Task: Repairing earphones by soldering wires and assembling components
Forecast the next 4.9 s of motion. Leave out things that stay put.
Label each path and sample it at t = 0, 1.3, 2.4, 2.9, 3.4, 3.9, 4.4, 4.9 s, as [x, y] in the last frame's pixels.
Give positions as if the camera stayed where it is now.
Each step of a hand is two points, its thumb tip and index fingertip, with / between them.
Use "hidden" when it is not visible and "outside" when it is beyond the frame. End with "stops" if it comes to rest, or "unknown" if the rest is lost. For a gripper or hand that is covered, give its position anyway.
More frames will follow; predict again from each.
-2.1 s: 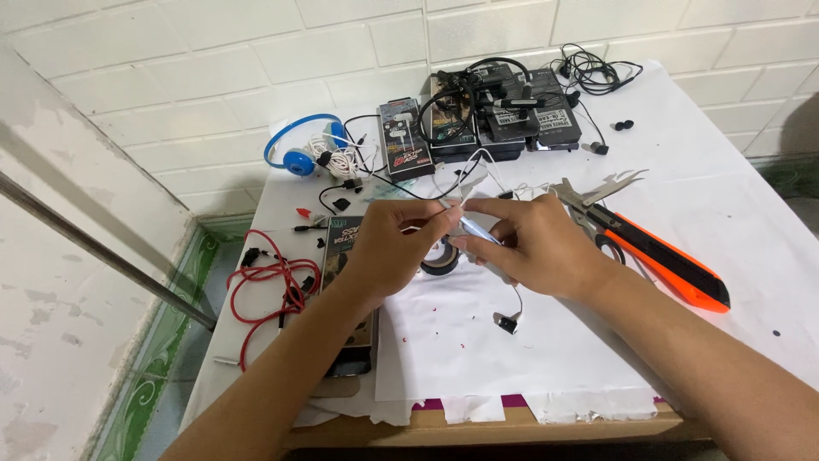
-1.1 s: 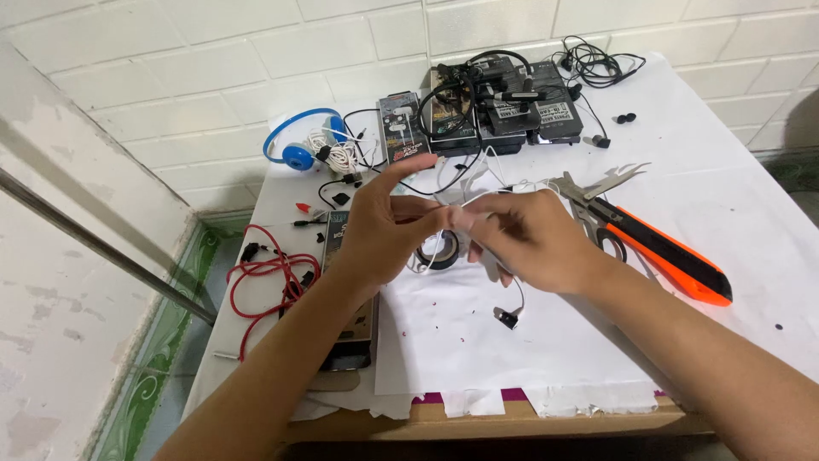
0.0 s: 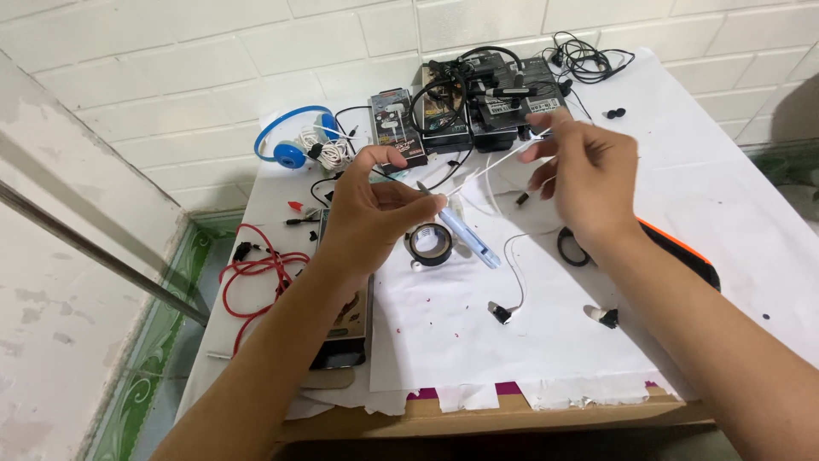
light blue pen-shaped tool: [463, 230] [469, 237] [473, 233] [476, 222] [478, 211] [480, 201] [498, 173] [476, 193]
white wired earphones: [484, 173] [468, 201] [462, 195] [457, 191] [462, 188] [460, 185] [462, 167] [450, 200]
left hand: [441, 208]/[409, 165] [448, 214]/[448, 196] [447, 207]/[444, 189] [445, 203]/[440, 174] [446, 207]/[441, 177] [446, 207]/[443, 169] [421, 180]/[412, 136] [436, 190]/[425, 178]
right hand: [560, 117]/[527, 128] [476, 193]/[471, 202] [452, 224]/[446, 229] [458, 214]/[448, 192] [461, 213]/[458, 193] [465, 205]/[465, 193] [485, 178]/[487, 168] [472, 203]/[469, 188]

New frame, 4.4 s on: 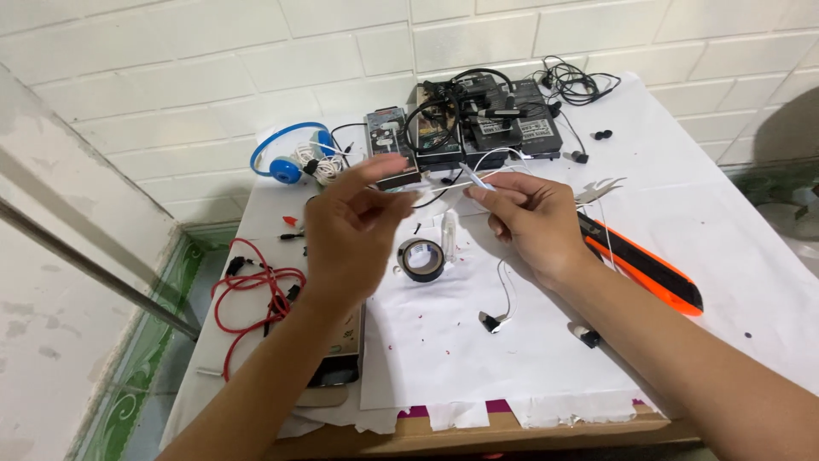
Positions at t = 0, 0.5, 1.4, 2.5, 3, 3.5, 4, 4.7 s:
light blue pen-shaped tool: [489, 191] [468, 211] [490, 205] [486, 230] [486, 204] [481, 235] [489, 191] [490, 233]
white wired earphones: [454, 186] [443, 217] [464, 234] [455, 251] [467, 271] [445, 261] [463, 269] [450, 254]
left hand: [414, 199]/[406, 157] [429, 208]/[418, 196] [459, 289]/[444, 305] [474, 259]/[441, 284] [467, 323]/[418, 336] [450, 246]/[441, 257] [456, 296]/[418, 319] [443, 240]/[449, 222]
right hand: [476, 195]/[478, 186] [464, 220]/[461, 205] [475, 200]/[468, 187] [472, 224]/[464, 210] [476, 207]/[472, 194] [468, 231]/[455, 212] [478, 193]/[474, 181] [475, 229]/[464, 220]

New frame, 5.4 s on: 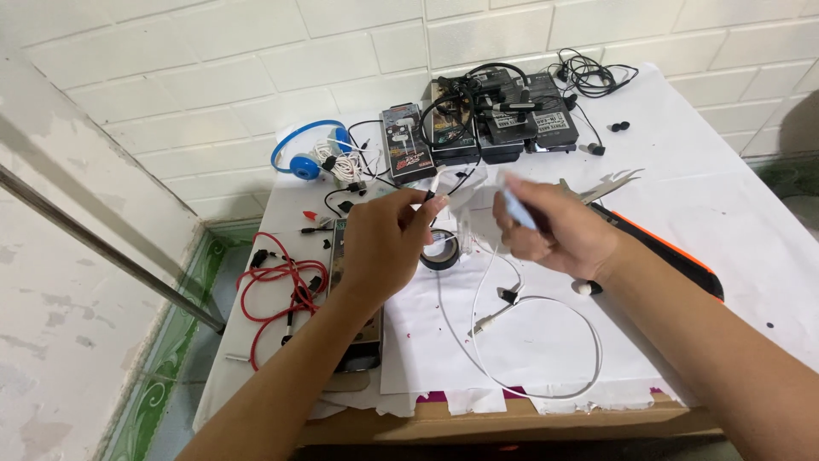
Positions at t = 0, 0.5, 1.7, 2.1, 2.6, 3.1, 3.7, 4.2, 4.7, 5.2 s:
light blue pen-shaped tool: [517, 207] [495, 221] [481, 208] [475, 207] [476, 204] [471, 213] [488, 207] [484, 214] [487, 211] [491, 210]
left hand: [436, 199]/[434, 207] [456, 219]/[467, 240] [456, 225]/[463, 240] [452, 222]/[464, 236] [457, 221]/[451, 247] [449, 221]/[452, 236] [447, 220]/[453, 231] [444, 219]/[446, 232] [436, 203]/[445, 213] [438, 204]/[452, 210]
right hand: [511, 175]/[502, 224] [479, 195]/[483, 224] [464, 199]/[481, 250] [466, 195]/[478, 240] [470, 192]/[483, 237] [459, 204]/[486, 250] [465, 198]/[473, 232] [464, 209]/[462, 230] [469, 204]/[472, 235] [473, 199]/[469, 221]

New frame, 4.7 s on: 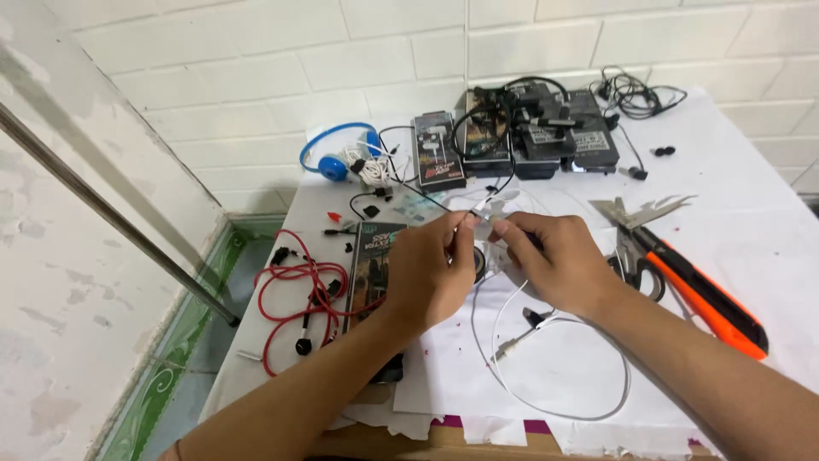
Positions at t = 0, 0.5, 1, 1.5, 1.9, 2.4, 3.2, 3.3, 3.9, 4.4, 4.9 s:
light blue pen-shaped tool: [520, 233] [523, 232] [523, 231] [525, 230] [522, 231] [533, 213] [544, 212] [544, 213] [537, 221] [530, 240] [533, 240]
left hand: [467, 221]/[475, 232] [469, 223]/[483, 230] [471, 222]/[473, 212] [469, 224]/[470, 221] [466, 220]/[474, 220] [478, 232]/[484, 228] [492, 241]/[490, 227] [499, 246]/[490, 229] [489, 249]/[489, 244] [480, 231]/[469, 240] [475, 237]/[463, 241]
right hand: [501, 224]/[501, 257] [506, 220]/[498, 242] [507, 218]/[499, 242] [509, 218]/[503, 244] [509, 219]/[502, 250] [510, 212]/[509, 245] [511, 219]/[524, 244] [508, 220]/[522, 247] [504, 228]/[516, 257] [506, 236]/[502, 260] [508, 241]/[502, 249]

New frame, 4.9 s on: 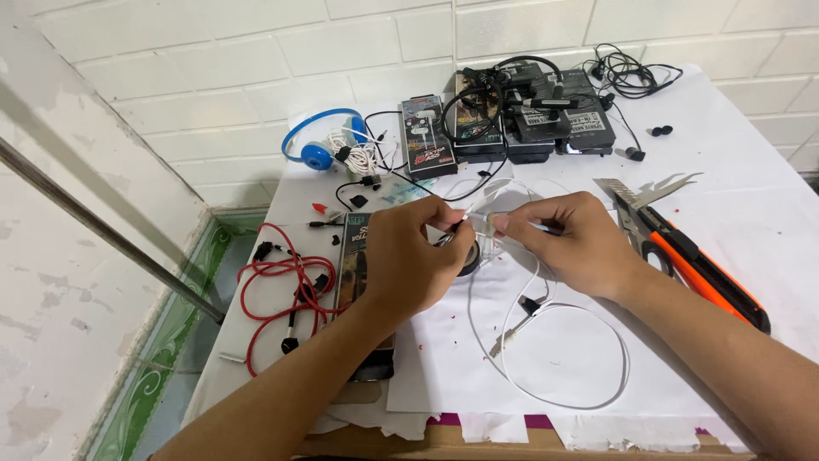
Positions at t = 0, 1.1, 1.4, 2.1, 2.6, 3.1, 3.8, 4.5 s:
light blue pen-shaped tool: [531, 225] [536, 221] [535, 223] [546, 212] [541, 215] [544, 210] [548, 198] [543, 215]
left hand: [471, 222]/[459, 227] [468, 209]/[460, 231] [470, 211]/[459, 228] [478, 217]/[484, 202] [479, 232]/[483, 216] [481, 248]/[483, 232] [464, 222]/[471, 215] [463, 227]/[464, 216]
right hand: [506, 226]/[500, 235] [511, 221]/[506, 229] [511, 221]/[504, 230] [516, 201]/[513, 216] [515, 207]/[503, 217] [518, 204]/[504, 187] [525, 198]/[515, 182] [518, 214]/[507, 206]

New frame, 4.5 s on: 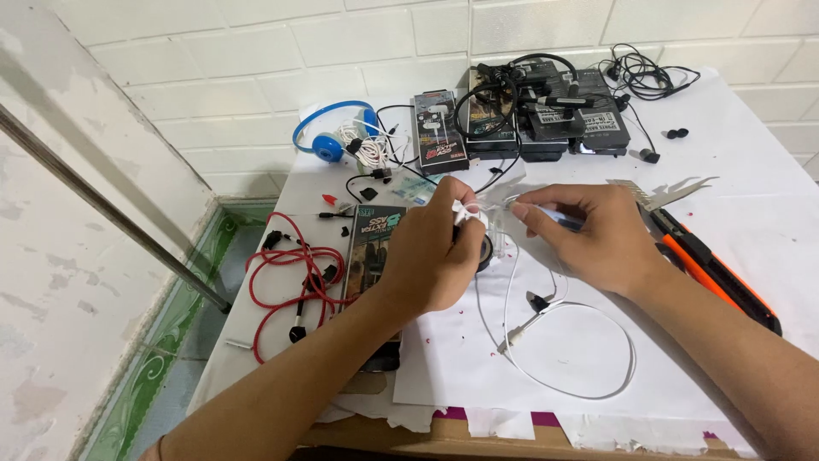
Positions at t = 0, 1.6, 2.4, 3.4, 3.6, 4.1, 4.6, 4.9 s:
light blue pen-shaped tool: [553, 215] [534, 255] [534, 255] [565, 196] [577, 187] [592, 216] [584, 218] [581, 218]
white wired earphones: [514, 254] [508, 276] [510, 274] [539, 296] [544, 300] [516, 272] [509, 270] [508, 270]
left hand: [473, 225]/[474, 214] [487, 241]/[481, 237] [492, 242]/[485, 235] [531, 266]/[522, 244] [543, 312]/[542, 296] [525, 247]/[518, 233] [525, 256]/[510, 236] [504, 254]/[499, 237]

